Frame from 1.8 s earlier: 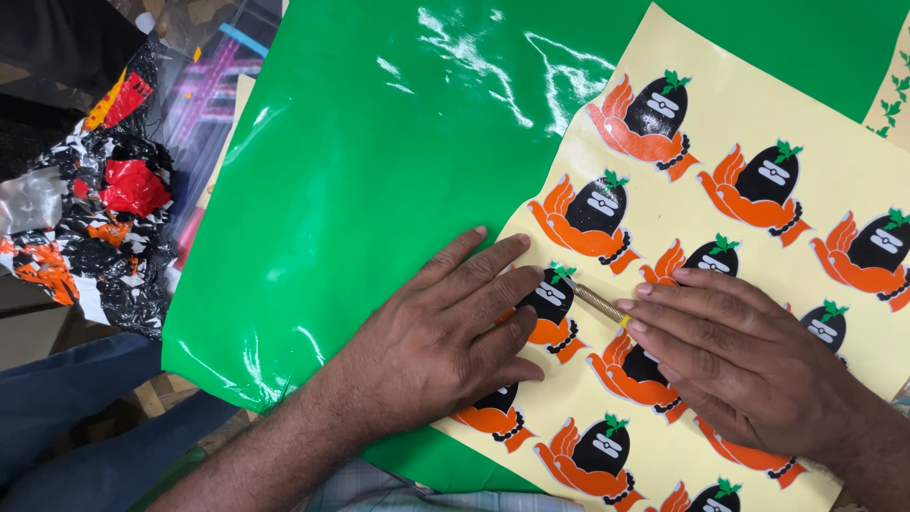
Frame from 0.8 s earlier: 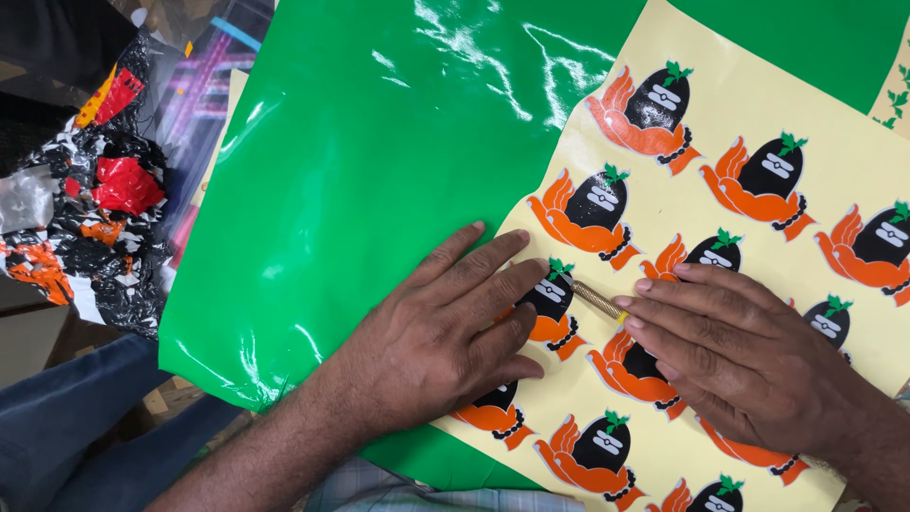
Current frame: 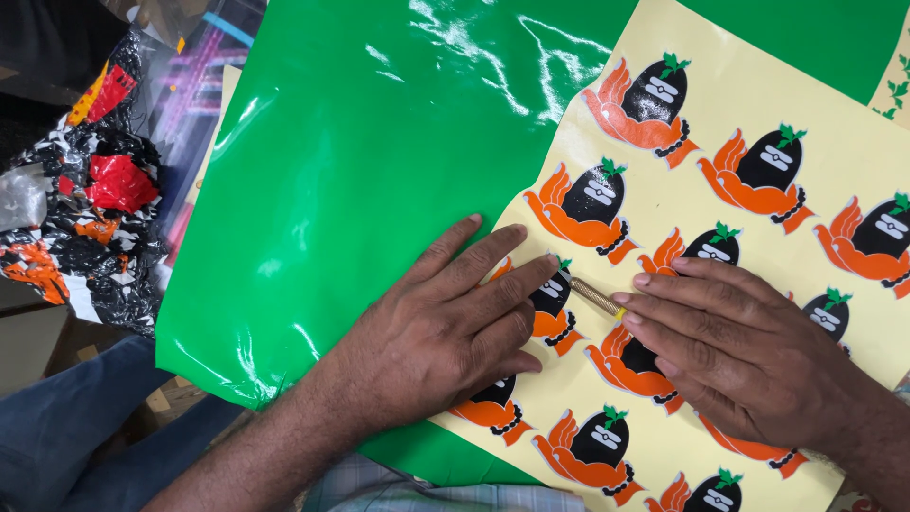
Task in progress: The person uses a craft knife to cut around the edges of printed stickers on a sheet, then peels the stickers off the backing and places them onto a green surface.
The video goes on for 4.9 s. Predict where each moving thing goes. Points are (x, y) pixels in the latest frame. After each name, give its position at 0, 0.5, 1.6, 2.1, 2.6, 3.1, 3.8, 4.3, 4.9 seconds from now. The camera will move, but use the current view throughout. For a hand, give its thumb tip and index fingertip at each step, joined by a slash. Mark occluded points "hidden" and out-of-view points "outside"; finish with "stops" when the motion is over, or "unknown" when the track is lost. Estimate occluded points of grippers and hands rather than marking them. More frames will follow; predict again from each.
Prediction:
left hand: (529, 374)/(504, 334) (531, 376)/(511, 325) (526, 368)/(522, 319) (529, 369)/(522, 312) (530, 361)/(514, 318) stops

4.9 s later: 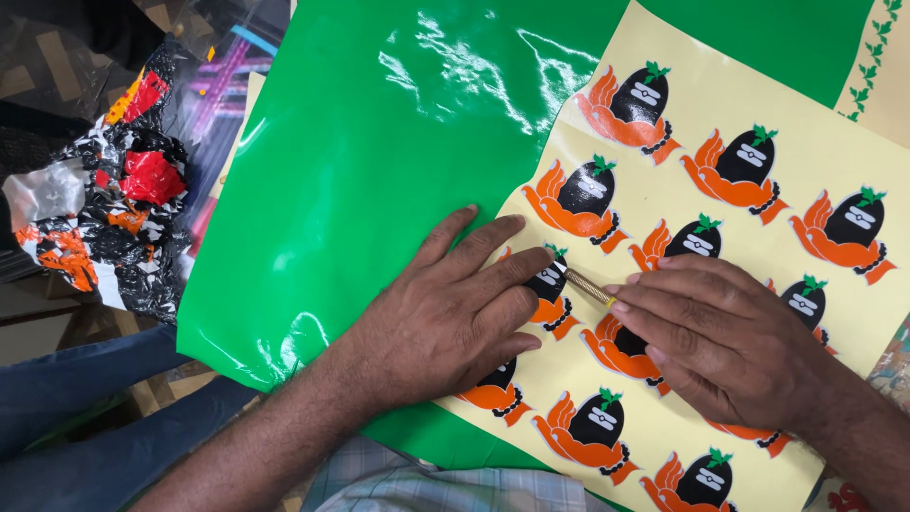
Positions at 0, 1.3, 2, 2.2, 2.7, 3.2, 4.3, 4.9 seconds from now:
yellow craft knife: (613, 302) (610, 302) (695, 269) (746, 282) (654, 343) (619, 366) (615, 363) (631, 348)
right hand: (650, 347)/(622, 306) (648, 348)/(619, 306) (691, 318)/(685, 284) (731, 347)/(730, 300) (643, 347)/(616, 306) (602, 366)/(588, 334) (599, 361)/(582, 328) (621, 354)/(602, 322)

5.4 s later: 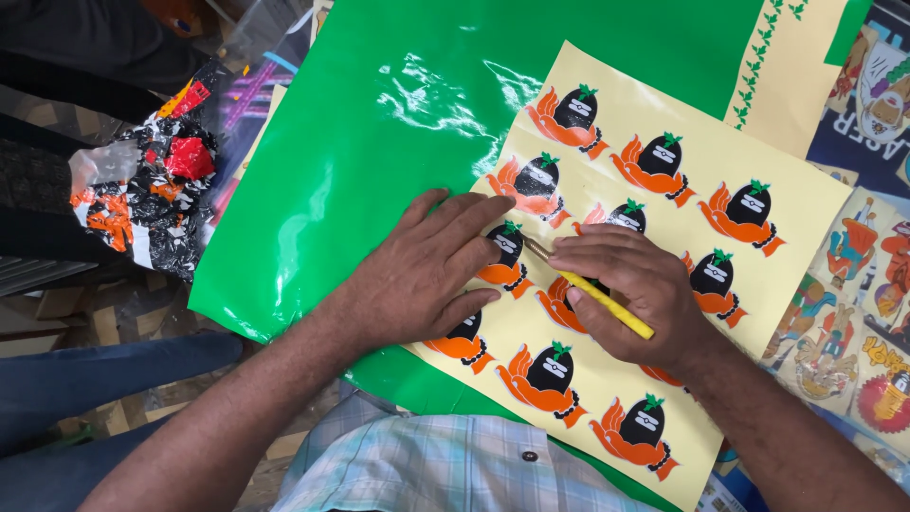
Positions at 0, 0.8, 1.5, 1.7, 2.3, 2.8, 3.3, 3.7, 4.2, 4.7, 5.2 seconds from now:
yellow craft knife: (586, 287) (583, 284) (624, 245) (622, 243) (628, 243) outside (830, 409) (858, 432) outside (886, 411) (787, 307)
sticker sheet with green-leaf designs: (604, 269) (604, 269) (604, 269) (604, 269) (604, 269) (601, 286) (596, 270) (645, 302) (688, 295) (618, 335) (623, 315)
left hand: (490, 301)/(483, 259) (493, 299)/(480, 265) (488, 312)/(484, 277) (485, 310)/(484, 281) (482, 318)/(485, 292) (478, 298)/(485, 277) (473, 350)/(454, 268) (505, 414)/(511, 307) (544, 348)/(533, 275) (588, 350)/(602, 266) (696, 323)/(720, 237)
right hand: (574, 292)/(558, 263) (574, 289)/(559, 257) (617, 250)/(594, 219) (615, 245)/(589, 217) (615, 242)/(607, 213) outside (746, 387)/(813, 356) (778, 402)/(841, 375) (862, 420)/(905, 425) (855, 396)/(873, 343) (760, 302)/(754, 276)

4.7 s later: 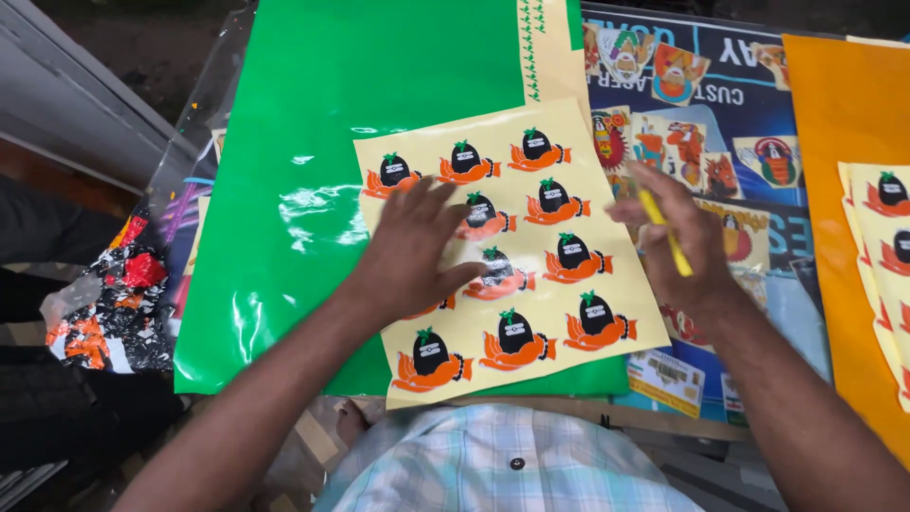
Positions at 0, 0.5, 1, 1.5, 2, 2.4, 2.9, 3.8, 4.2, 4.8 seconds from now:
yellow craft knife: (658, 219) (591, 192) (583, 194) (579, 199) (577, 194) (576, 191) (576, 191) (562, 137) (630, 203) (747, 275)
sticker sheet with green-leaf designs: (491, 247) (480, 225) (480, 225) (480, 225) (480, 225) (480, 225) (480, 225) (480, 225) (480, 225) (596, 237)
left hand: (481, 272)/(464, 210) (545, 226)/(532, 167) (543, 223)/(535, 147) (540, 224)/(534, 150) (537, 218)/(533, 146) (540, 217)/(532, 145) (540, 216)/(533, 145) (538, 217)/(523, 159) (523, 208)/(510, 150) (564, 250)/(560, 173)
right hand: (639, 219)/(631, 184) (578, 198)/(562, 181) (570, 201)/(555, 179) (564, 206)/(551, 183) (561, 203)/(551, 176) (561, 199)/(552, 175) (561, 200)/(550, 176) (544, 151)/(532, 111) (585, 212)/(611, 176) (715, 265)/(735, 251)

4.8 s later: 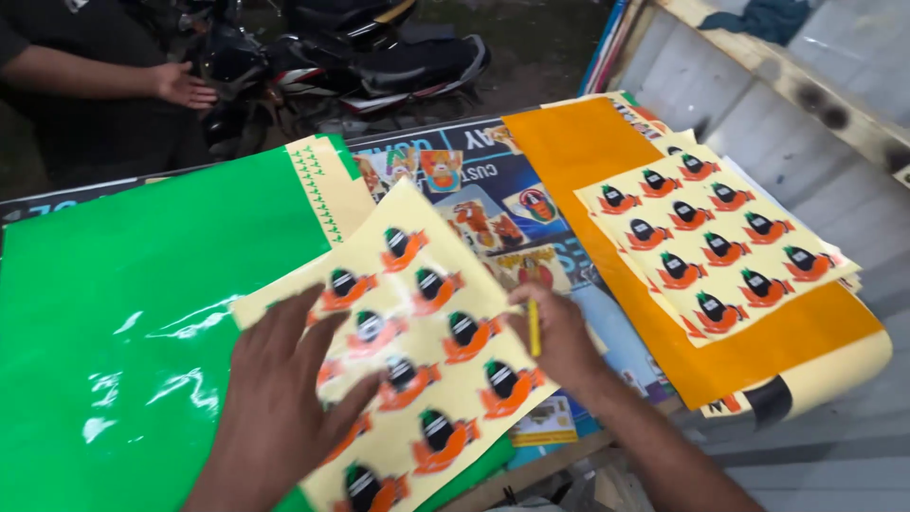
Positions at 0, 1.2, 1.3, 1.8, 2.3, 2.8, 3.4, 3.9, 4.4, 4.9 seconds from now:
yellow craft knife: (533, 316) (674, 282) (690, 279) (679, 266) (758, 226) (659, 283) (650, 261) (642, 277) (642, 270) (742, 212)
sticker sheet with green-leaf designs: (390, 358) (694, 255) (702, 255) (700, 241) (706, 212) (705, 241) (697, 236) (677, 240) (690, 232) hidden
orange vinyl sheet: (626, 235) (626, 235) (626, 235) (626, 235) (626, 235) (626, 235) (626, 235) (626, 235) (613, 216) (675, 202)
stack of sticker sheets: (711, 242) (711, 242) (711, 242) (711, 242) (659, 265) (617, 249) (607, 226) hidden hidden hidden
left hand: (369, 381)/(334, 321) outside/(277, 471) outside/(276, 472) outside/(277, 469) outside/(274, 471) outside/(274, 475) outside/(274, 474) outside/(276, 475) (347, 506)/(277, 458) outside/(276, 478)
right hand: (509, 319)/(517, 302) (671, 299)/(672, 279) (690, 285)/(690, 264) (641, 291)/(669, 265) (733, 236)/(746, 213) (647, 292)/(654, 278) (655, 268)/(639, 254) (620, 307)/(639, 276) (633, 291)/(646, 271) (734, 223)/(732, 219)

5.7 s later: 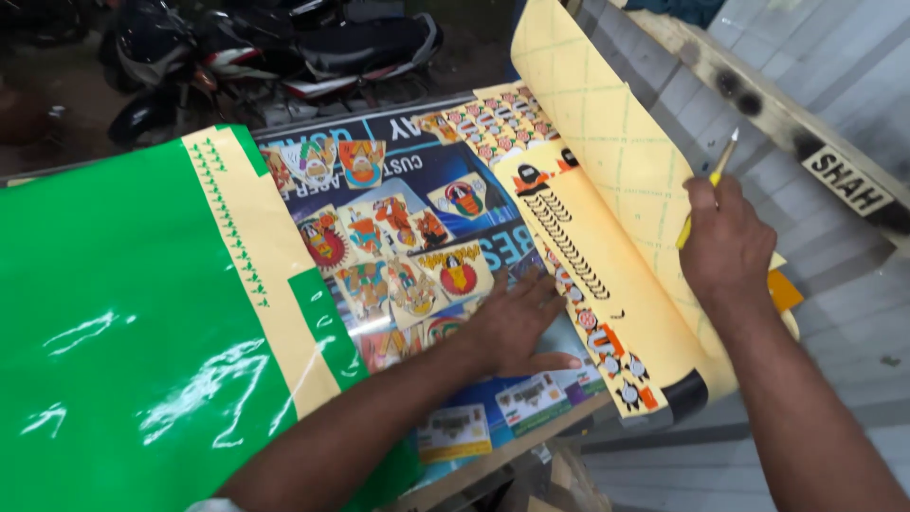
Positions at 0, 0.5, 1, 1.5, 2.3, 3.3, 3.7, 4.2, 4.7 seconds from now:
yellow craft knife: (704, 196) (704, 197) (699, 200) (705, 193) (676, 199) (684, 214) (582, 261) (488, 295) (280, 301)
sticker sheet with green-leaf designs: hidden hidden (736, 205) (727, 204) (713, 202) (637, 225) (610, 234) (530, 256) (530, 256)
sticker sheet with leafless designs: hidden hidden hidden hidden (595, 220) (487, 211) (105, 362) (47, 424) (47, 424)
orange vinyl sheet: (626, 156) (614, 138) (606, 136) (609, 120) (607, 137) (609, 139) (518, 205) (467, 205) (467, 205)
stack of sticker sheets: hidden hidden hidden hidden hidden hidden (530, 268) (423, 287) (423, 287)
backing sheet with black curved decals: (590, 256) (590, 256) (590, 256) (594, 235) (626, 182) (630, 182) hidden hidden hidden
left hand: (575, 369)/(561, 298) (599, 345)/(575, 280) (592, 289)/(568, 227) (562, 180)/(544, 156) (560, 116)/(563, 142) (429, 226)/(430, 223) outside (19, 468)/outside (287, 405)/(255, 329)
right hand: (696, 213)/(689, 188) (691, 214)/(689, 186) (683, 204)/(683, 188) (684, 197)/(687, 177) (662, 224)/(668, 172) (665, 244)/(675, 187) (581, 296)/(580, 247) (467, 303)/(464, 263) (261, 315)/(257, 284)

